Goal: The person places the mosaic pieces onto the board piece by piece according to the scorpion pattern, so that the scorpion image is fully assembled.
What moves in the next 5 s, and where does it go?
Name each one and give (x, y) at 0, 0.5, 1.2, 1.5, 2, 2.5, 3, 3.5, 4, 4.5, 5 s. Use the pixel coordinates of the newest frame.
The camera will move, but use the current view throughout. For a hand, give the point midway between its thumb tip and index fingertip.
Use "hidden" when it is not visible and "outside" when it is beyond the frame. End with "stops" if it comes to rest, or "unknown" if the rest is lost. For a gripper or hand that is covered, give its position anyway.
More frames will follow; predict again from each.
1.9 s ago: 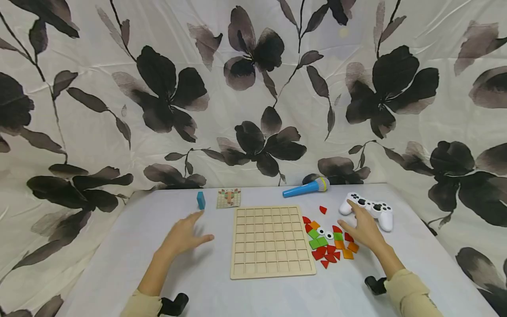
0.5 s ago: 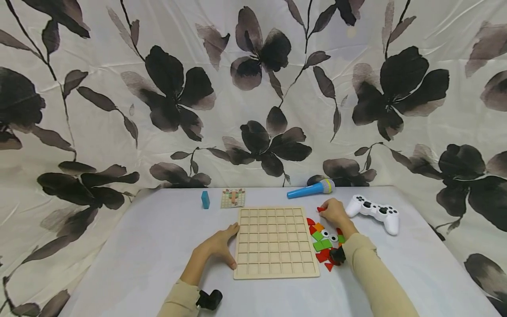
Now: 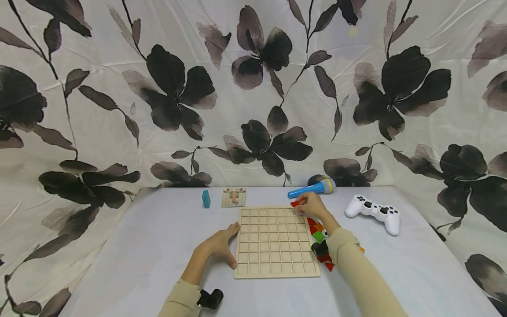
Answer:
red quarter-circle mosaic piece: (295, 203) (280, 205) (261, 208) (258, 207) (256, 210) stops
right hand: (289, 205) (274, 205) (255, 205) (251, 205) (248, 204) (246, 207) (246, 211) (282, 204) (307, 215) (300, 219) (301, 221)

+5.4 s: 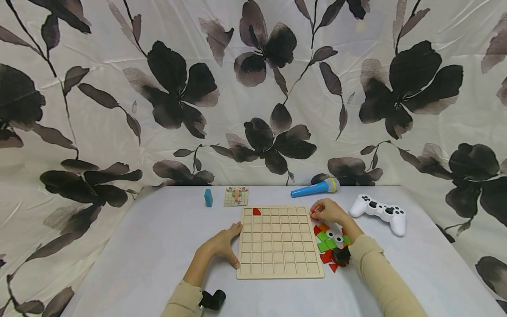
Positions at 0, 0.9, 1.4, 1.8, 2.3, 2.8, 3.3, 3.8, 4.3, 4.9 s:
red quarter-circle mosaic piece: (313, 212) (296, 205) (294, 203) (293, 210) stops
red quarter-circle mosaic piece: (317, 230) (317, 230) (317, 230) (317, 230) (317, 230) (317, 230) (317, 230) (317, 229) (316, 228) (312, 213)
right hand: (303, 213) (289, 202) (284, 200) (285, 207) (285, 208) (288, 208) (308, 222) (307, 230) (308, 230) (301, 215)

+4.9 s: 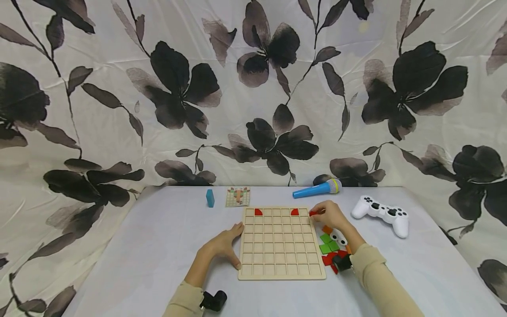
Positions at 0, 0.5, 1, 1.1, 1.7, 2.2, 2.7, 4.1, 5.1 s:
red quarter-circle mosaic piece: (313, 213) (305, 208) (304, 214) (305, 215) stops
red quarter-circle mosaic piece: hidden hidden hidden hidden (350, 233) (350, 233) hidden (347, 232) (340, 230)
right hand: (303, 215) (298, 208) (297, 211) (297, 211) (294, 215) (295, 218) (300, 210) (339, 231) (332, 230)

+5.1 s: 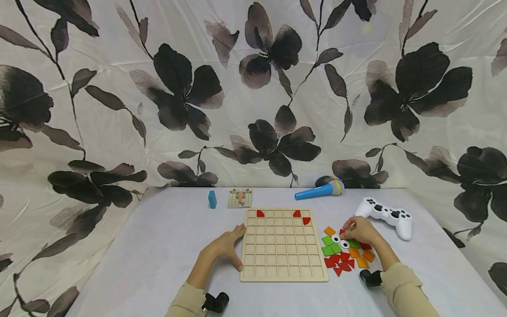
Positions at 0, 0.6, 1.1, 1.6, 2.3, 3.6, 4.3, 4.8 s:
red quarter-circle mosaic piece: (342, 232) (329, 217) (314, 210) (279, 208) (250, 218) stops
right hand: (334, 232) (320, 217) (306, 207) (274, 206) (245, 215) (245, 219) (245, 220) (243, 217)

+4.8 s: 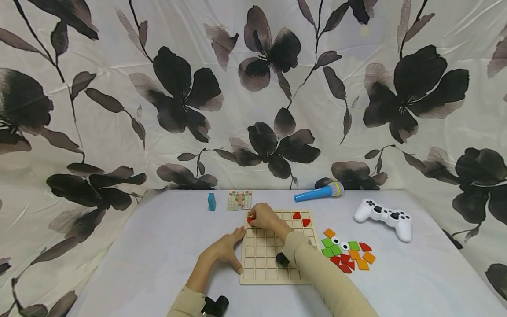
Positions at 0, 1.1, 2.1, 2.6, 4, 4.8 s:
right hand: (243, 219) (245, 224) (242, 223) (243, 224) (245, 224) (316, 222)

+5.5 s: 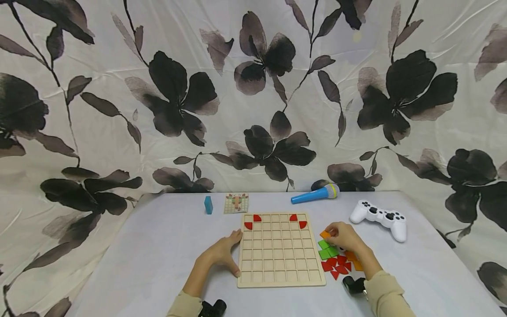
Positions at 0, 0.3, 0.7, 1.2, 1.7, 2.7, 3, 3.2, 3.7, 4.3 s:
green square mosaic piece: (323, 244) (323, 244) (323, 244) (321, 244) (318, 227) (293, 223) stops
right hand: (317, 235) (316, 234) (317, 233) (311, 245) (309, 228) (285, 222) (286, 223) (286, 224) (288, 224) (310, 230)

